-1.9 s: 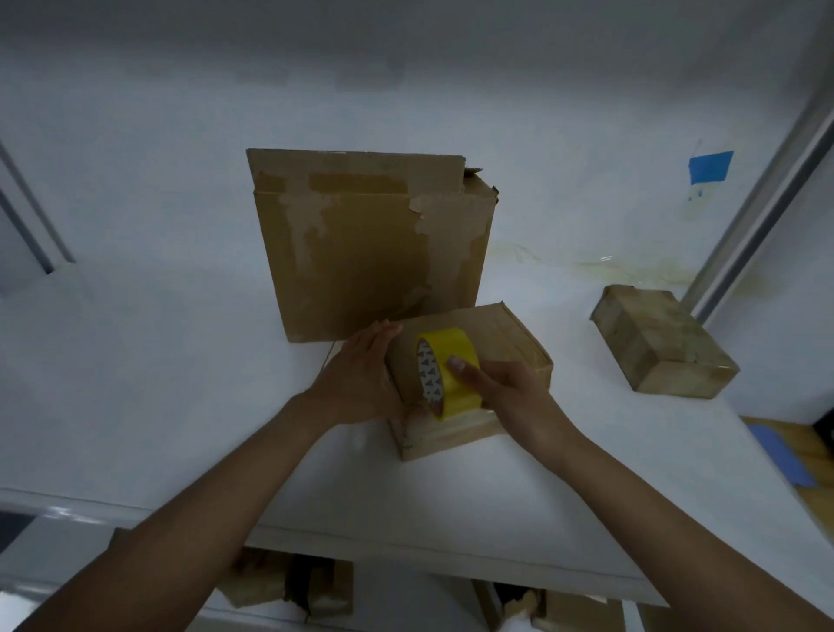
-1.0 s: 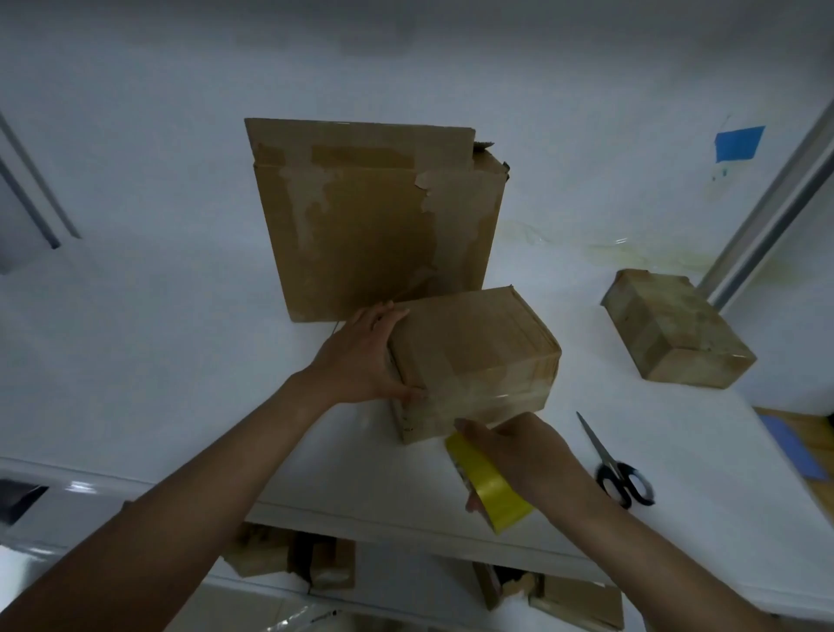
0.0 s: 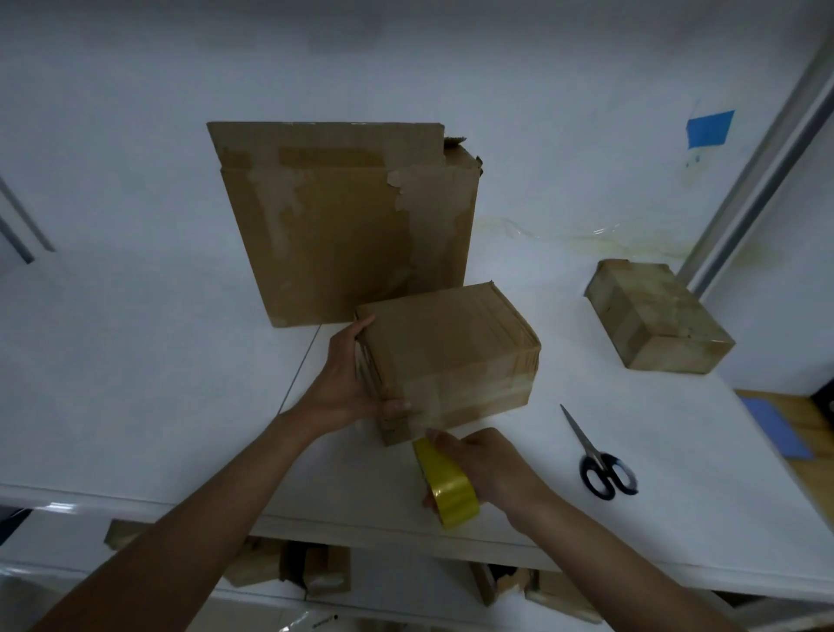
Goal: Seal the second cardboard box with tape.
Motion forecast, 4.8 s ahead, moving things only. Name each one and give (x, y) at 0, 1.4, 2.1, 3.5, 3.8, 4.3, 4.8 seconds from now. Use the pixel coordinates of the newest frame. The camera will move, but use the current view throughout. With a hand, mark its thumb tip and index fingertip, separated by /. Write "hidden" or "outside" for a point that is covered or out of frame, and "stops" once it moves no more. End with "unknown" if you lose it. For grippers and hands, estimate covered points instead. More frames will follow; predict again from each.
small brown cardboard box: (447, 361) (443, 325) (445, 319) (449, 334) (456, 340) (450, 331) (444, 327)
yellow tape roll: (446, 481) (416, 282) (421, 367) (438, 388) (431, 354) (410, 302) (399, 293)
left hand: (409, 408)/(369, 316) (409, 338)/(366, 266) (402, 349)/(367, 265) (401, 333)/(382, 281) (393, 312)/(384, 310) (394, 319)/(375, 280) (396, 345)/(373, 296)
right hand: (426, 425)/(436, 472) (406, 295)/(428, 313) (403, 338)/(441, 370) (426, 339)/(447, 372) (427, 302)/(425, 330) (411, 308)/(431, 330) (397, 293)/(414, 322)

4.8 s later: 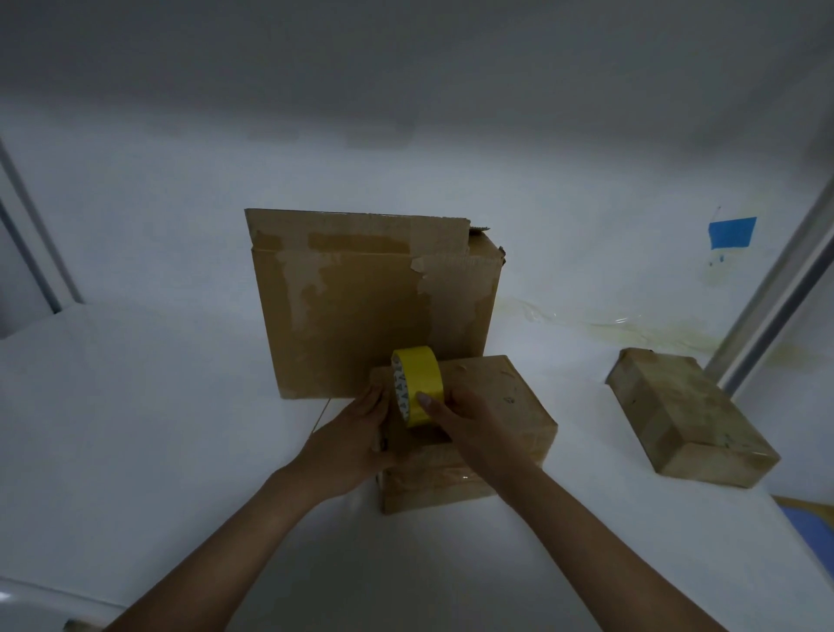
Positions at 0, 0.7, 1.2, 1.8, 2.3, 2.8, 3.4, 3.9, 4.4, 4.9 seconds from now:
yellow tape roll: (417, 386) (435, 420) (439, 408) (428, 372) (433, 397) (452, 477) (452, 532) (448, 548) stops
left hand: (411, 449)/(388, 380) (417, 455)/(398, 389) (421, 452)/(392, 416) (424, 437)/(401, 392) (427, 427)/(399, 391) (421, 431)/(397, 386) (400, 415)/(402, 389) (410, 468)/(415, 491) (462, 526)/(443, 494) (456, 523)/(445, 488)
right hand: (415, 387)/(430, 416) (437, 372)/(446, 415) (437, 356)/(441, 379) (442, 324)/(445, 351) (441, 349)/(439, 372) (436, 408)/(457, 428) (425, 471)/(422, 505) (424, 492)/(421, 507) (534, 516)/(538, 541) (645, 613)/(660, 610)

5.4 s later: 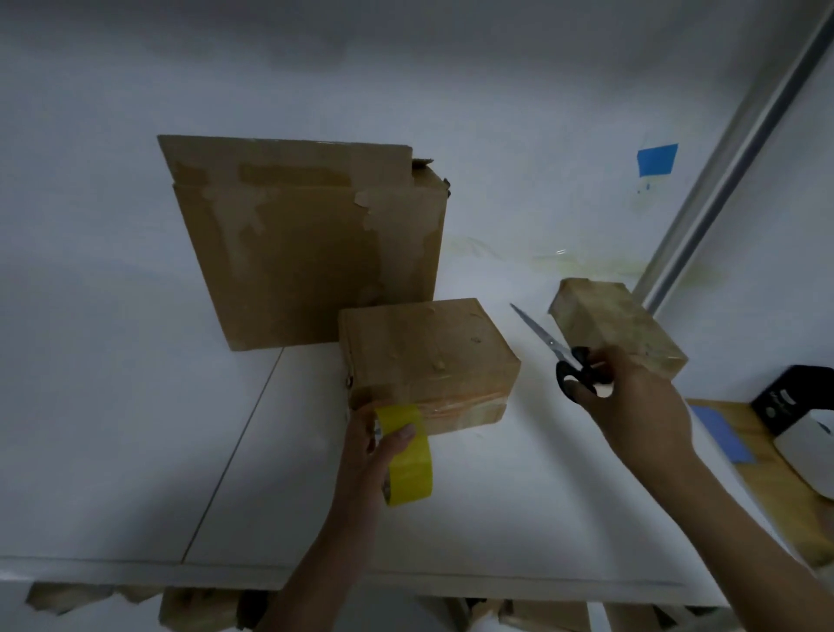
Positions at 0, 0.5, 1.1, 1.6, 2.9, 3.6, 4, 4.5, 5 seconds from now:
small brown cardboard box: (426, 365) (426, 365) (426, 365) (426, 365) (426, 365) (429, 388) (426, 391) (433, 395) (433, 395)
yellow tape roll: (403, 452) (404, 450) (405, 452) (389, 460) (374, 425) (354, 413) (382, 373) (486, 374) (508, 416)
black-handled scissors: (563, 354) (465, 384) (423, 376) (444, 378) (608, 471) stops
left hand: (411, 436)/(398, 404) (411, 430)/(399, 399) (418, 414)/(392, 411) (401, 435)/(398, 403) (371, 396)/(362, 374) (349, 366)/(356, 362) (383, 332)/(384, 317) (498, 339)/(491, 319) (508, 351)/(507, 345)
right hand: (569, 374)/(586, 359) (487, 399)/(490, 362) (450, 394)/(451, 366) (472, 386)/(471, 372) (483, 381)/(521, 344) (443, 378)/(491, 364) (459, 382)/(477, 357) (510, 326)/(483, 341) (513, 343)/(503, 359)

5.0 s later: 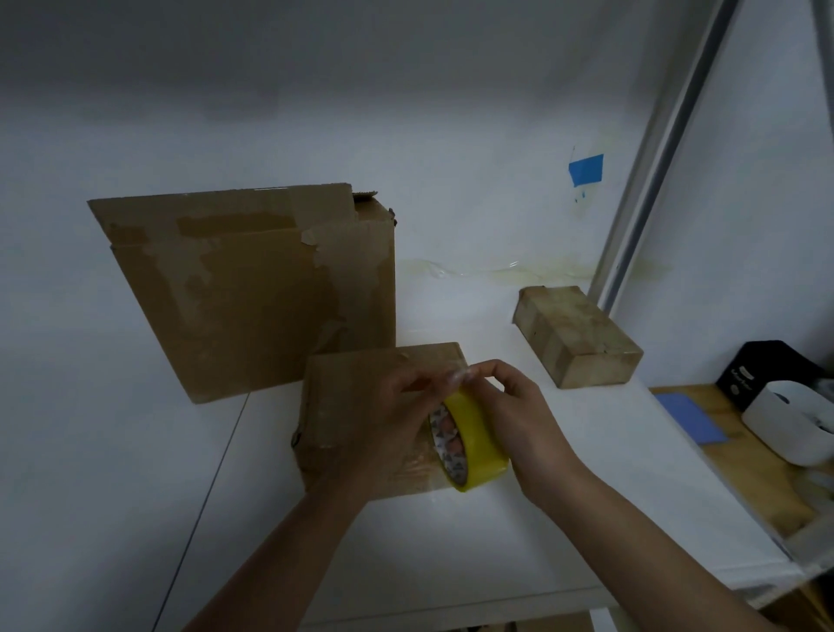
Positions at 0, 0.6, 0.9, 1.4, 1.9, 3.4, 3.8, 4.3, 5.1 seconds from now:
yellow tape roll: (467, 437) (460, 366) (471, 371) (496, 439) (475, 493) (463, 516) (461, 513) (462, 513) (480, 416)
left hand: (457, 372)/(459, 366) (446, 306)/(447, 314) (456, 295)/(453, 302) (451, 279)/(447, 284) (424, 285)/(426, 296) (423, 329)/(415, 352) (435, 335)/(437, 337) (427, 440)/(434, 348) (431, 375)/(421, 384)
right hand: (464, 363)/(456, 380) (433, 395)/(446, 363) (441, 359)/(455, 380) (472, 407)/(477, 426) (448, 433)/(443, 469) (436, 456)/(428, 499) (434, 456)/(427, 497) (434, 458)/(429, 497) (466, 360)/(471, 399)

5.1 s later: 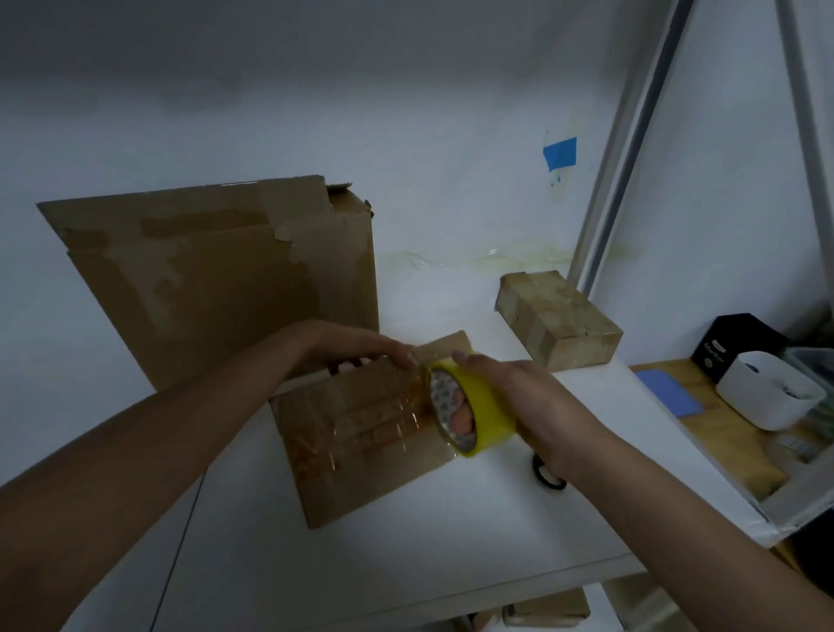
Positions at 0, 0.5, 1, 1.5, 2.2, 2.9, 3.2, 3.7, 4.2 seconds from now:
small brown cardboard box: (373, 427) (364, 407) (358, 398) (357, 397) (359, 401) (361, 399) (366, 430) (362, 403) (361, 400)
yellow tape roll: (469, 407) (408, 318) (395, 310) (447, 382) (466, 432) (452, 451) (456, 432) (430, 384) (411, 352)
left hand: (417, 368)/(407, 377) (382, 328)/(374, 321) (398, 387)/(377, 322) (400, 382)/(369, 301) (398, 384)/(372, 305) (394, 391)/(384, 308) (395, 376)/(395, 336) (391, 349)/(380, 330) (397, 410)/(375, 325)
right hand: (452, 351)/(459, 390) (397, 327)/(407, 334) (386, 309)/(402, 332) (411, 334)/(445, 365) (423, 379)/(461, 410) (415, 402)/(455, 431) (424, 370)/(453, 396) (411, 344)/(424, 372) (402, 336)/(405, 368)

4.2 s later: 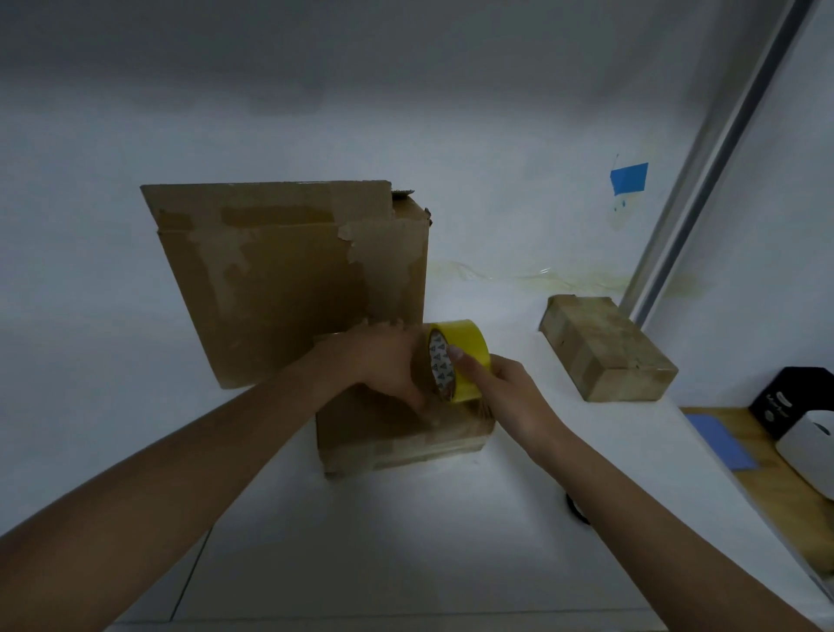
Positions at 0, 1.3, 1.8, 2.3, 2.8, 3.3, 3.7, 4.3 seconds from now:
yellow tape roll: (459, 361) (473, 423) (485, 461) (474, 475) (468, 476) (488, 426) (460, 355) (440, 313)
left hand: (437, 416)/(422, 330) (421, 414)/(418, 322) (422, 419)/(420, 326) (420, 418)/(418, 329) (422, 416)/(425, 328) (428, 372)/(416, 363) (418, 337)/(416, 325) (426, 384)/(405, 340)
right hand: (452, 344)/(450, 376) (449, 387)/(466, 417) (465, 404)/(481, 448) (447, 436)/(451, 468) (440, 451)/(462, 469) (468, 360)/(486, 397) (454, 328)/(455, 357) (431, 322)/(442, 327)

